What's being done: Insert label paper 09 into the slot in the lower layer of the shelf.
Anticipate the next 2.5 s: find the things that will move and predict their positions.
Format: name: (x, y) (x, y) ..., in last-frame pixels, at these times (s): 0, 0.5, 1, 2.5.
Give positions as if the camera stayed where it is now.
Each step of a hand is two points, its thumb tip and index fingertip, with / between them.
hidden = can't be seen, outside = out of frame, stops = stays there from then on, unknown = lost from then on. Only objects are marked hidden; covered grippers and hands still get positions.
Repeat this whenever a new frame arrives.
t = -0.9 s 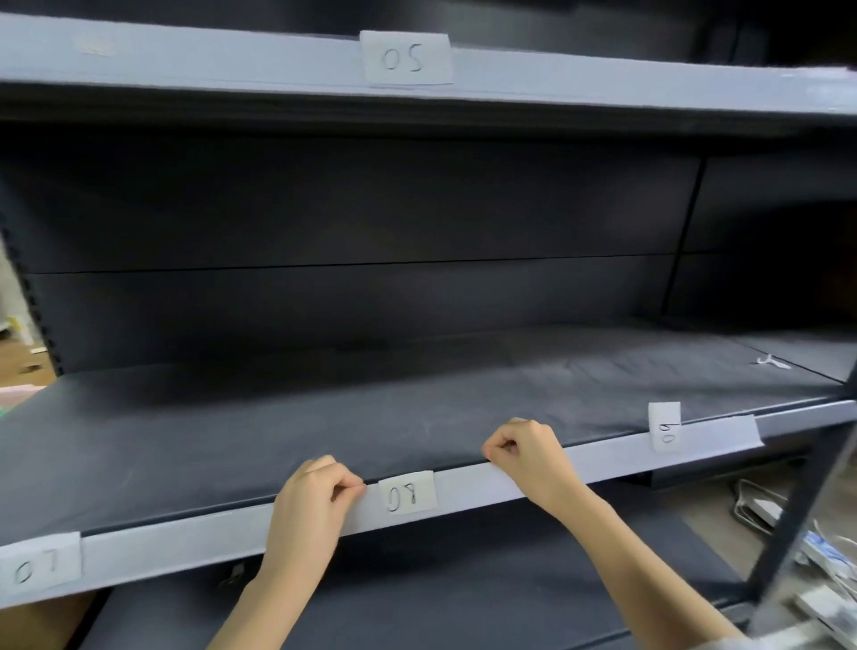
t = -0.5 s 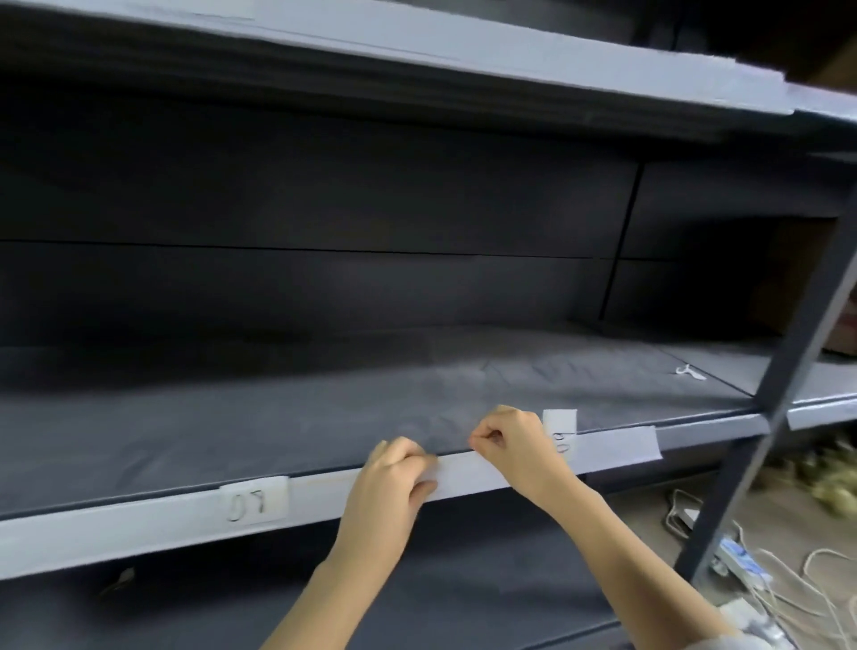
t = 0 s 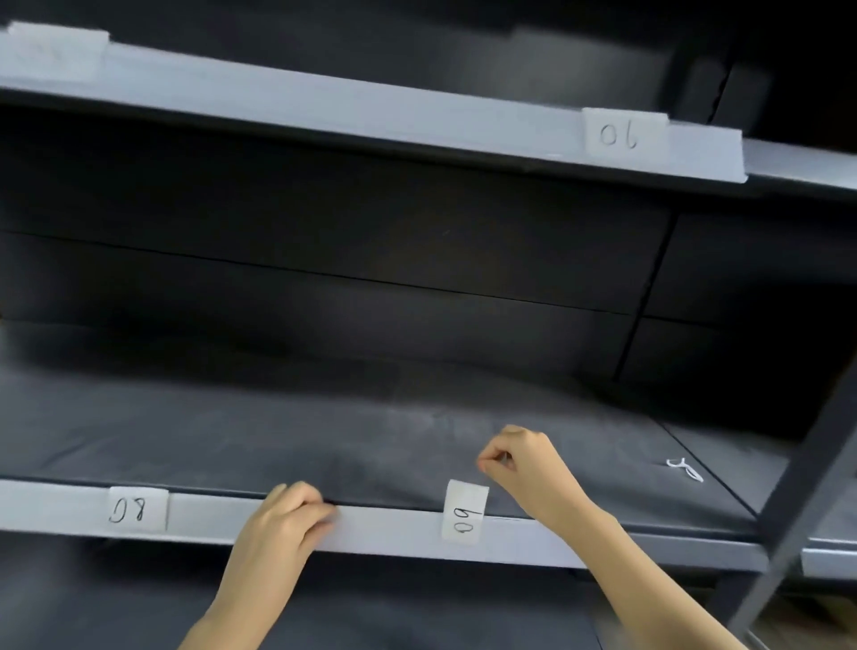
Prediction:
white paper label marked 09: (465, 512) (465, 512) (465, 512) (501, 526)
left hand: (322, 546)/(331, 528) (330, 556)/(333, 536) (325, 548)/(331, 530) (457, 498)/(461, 507)
right hand: (498, 462)/(495, 477) (474, 464)/(459, 457) (453, 475)/(437, 471) (528, 502)/(522, 518)

